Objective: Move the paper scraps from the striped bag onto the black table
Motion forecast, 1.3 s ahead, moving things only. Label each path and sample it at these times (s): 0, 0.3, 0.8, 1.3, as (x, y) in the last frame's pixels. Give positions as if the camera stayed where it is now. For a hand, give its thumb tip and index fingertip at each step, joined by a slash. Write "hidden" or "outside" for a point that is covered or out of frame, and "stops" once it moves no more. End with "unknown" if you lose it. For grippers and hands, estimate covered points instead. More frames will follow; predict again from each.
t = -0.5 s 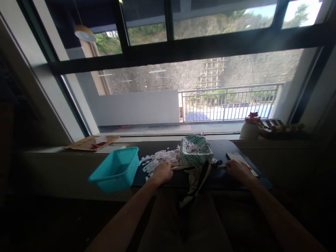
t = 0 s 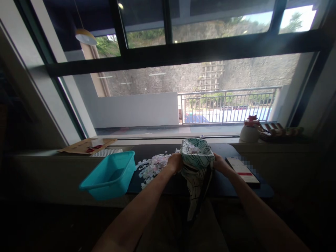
striped bag: (197, 159) (201, 150) (199, 137) (199, 139)
bunch of white paper scraps: (194, 149) (194, 142) (194, 126) (194, 127)
left hand: (187, 157)/(186, 155) (187, 146)/(187, 147) (183, 138)/(188, 136) (190, 139)/(199, 139)
right hand: (209, 161)/(205, 158) (211, 154)/(209, 150) (210, 143)/(209, 139) (208, 147)/(208, 146)

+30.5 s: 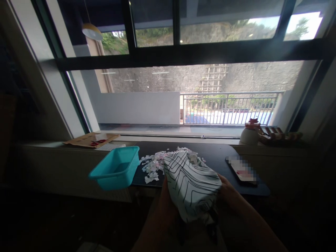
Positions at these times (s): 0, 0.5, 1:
striped bag: (192, 185) (181, 192) (170, 199)
right hand: (209, 177)/(202, 172) (213, 156)/(204, 158) (189, 193)/(184, 185)

